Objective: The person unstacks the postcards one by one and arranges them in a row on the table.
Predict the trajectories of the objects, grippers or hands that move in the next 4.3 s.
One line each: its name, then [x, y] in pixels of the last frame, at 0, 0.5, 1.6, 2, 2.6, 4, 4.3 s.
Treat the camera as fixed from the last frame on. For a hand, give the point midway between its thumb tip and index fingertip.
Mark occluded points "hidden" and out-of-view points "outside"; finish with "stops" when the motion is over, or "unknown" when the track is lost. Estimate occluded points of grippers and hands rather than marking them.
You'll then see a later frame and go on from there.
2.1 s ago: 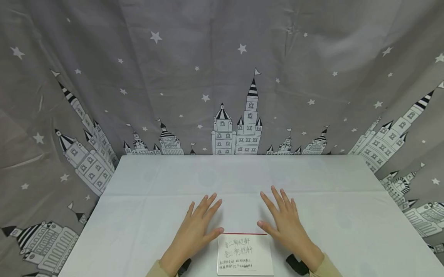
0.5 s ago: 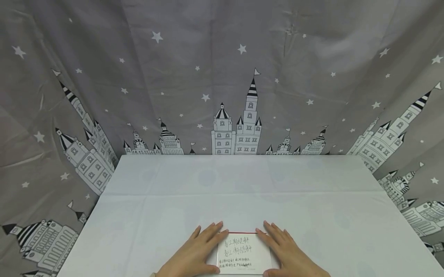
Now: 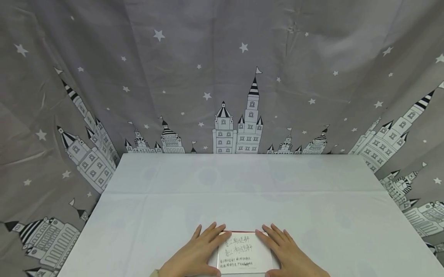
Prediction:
white postcard with handwriting: [245, 252] [245, 251] [245, 245] [242, 236] [231, 223] [209, 204] [207, 201]
left hand: [218, 252] [217, 250] [217, 246] [213, 238] [202, 227] unknown
right hand: [251, 250] [251, 251] [253, 247] [249, 240] [239, 226] [217, 205] [214, 201]

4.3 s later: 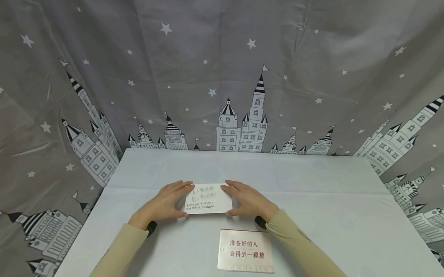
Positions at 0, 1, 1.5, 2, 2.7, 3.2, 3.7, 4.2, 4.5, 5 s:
white postcard with handwriting: [209, 199] [200, 188] [197, 184] [196, 181] stops
left hand: [183, 200] [175, 188] [172, 183] [172, 180] [172, 179] [172, 179] [171, 179] [174, 178] [180, 178] [191, 179]
right hand: [216, 199] [207, 189] [203, 185] [202, 182] [201, 181] [201, 181] [202, 181] [204, 179] [207, 179] [212, 179]

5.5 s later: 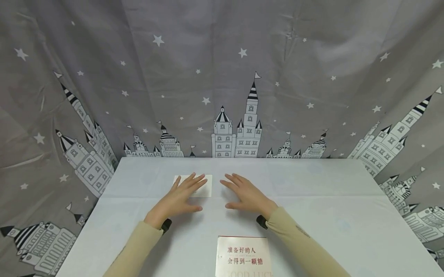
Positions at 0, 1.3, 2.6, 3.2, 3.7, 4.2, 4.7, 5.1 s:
left hand: [196, 193] [206, 217] [218, 248] [222, 258] [224, 260] [224, 260] [225, 259] [222, 256]
right hand: [215, 193] [239, 213] [248, 247] [246, 256] [245, 263] [245, 260] [246, 262] [248, 258]

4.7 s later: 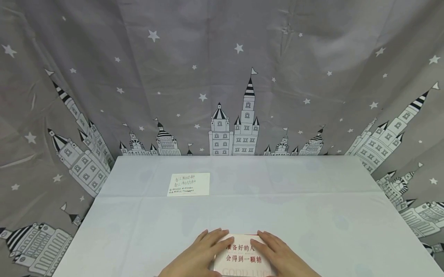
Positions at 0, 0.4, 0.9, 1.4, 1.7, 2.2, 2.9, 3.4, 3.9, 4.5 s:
pink postcard with red text: [242, 255] [242, 253] [242, 246] [240, 237] [239, 231] [238, 221] [236, 208] [234, 200] [231, 195] [230, 189]
left hand: [222, 257] [220, 255] [217, 249] [215, 240] [215, 234] [214, 224] [213, 210] [211, 203] [211, 197] [210, 191]
right hand: [244, 260] [246, 256] [247, 250] [247, 241] [246, 233] [243, 223] [240, 209] [237, 202] [235, 197] [234, 190]

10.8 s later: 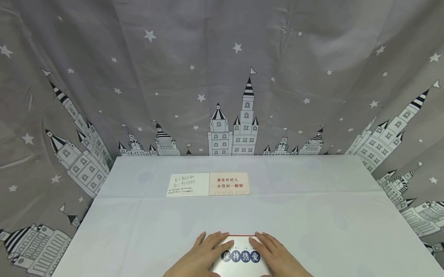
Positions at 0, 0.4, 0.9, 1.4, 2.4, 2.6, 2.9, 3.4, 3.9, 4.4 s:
white postcard with blue circles: [241, 257] [241, 257] [242, 256] [244, 254] [249, 242] [251, 240] [254, 238] [258, 231] [264, 224] [267, 219]
left hand: [223, 260] [223, 260] [225, 260] [226, 257] [227, 244] [229, 242] [231, 240] [236, 233] [242, 225] [246, 220]
right hand: [243, 257] [242, 260] [244, 260] [246, 256] [254, 245] [256, 243] [258, 239] [262, 233] [267, 226] [271, 221]

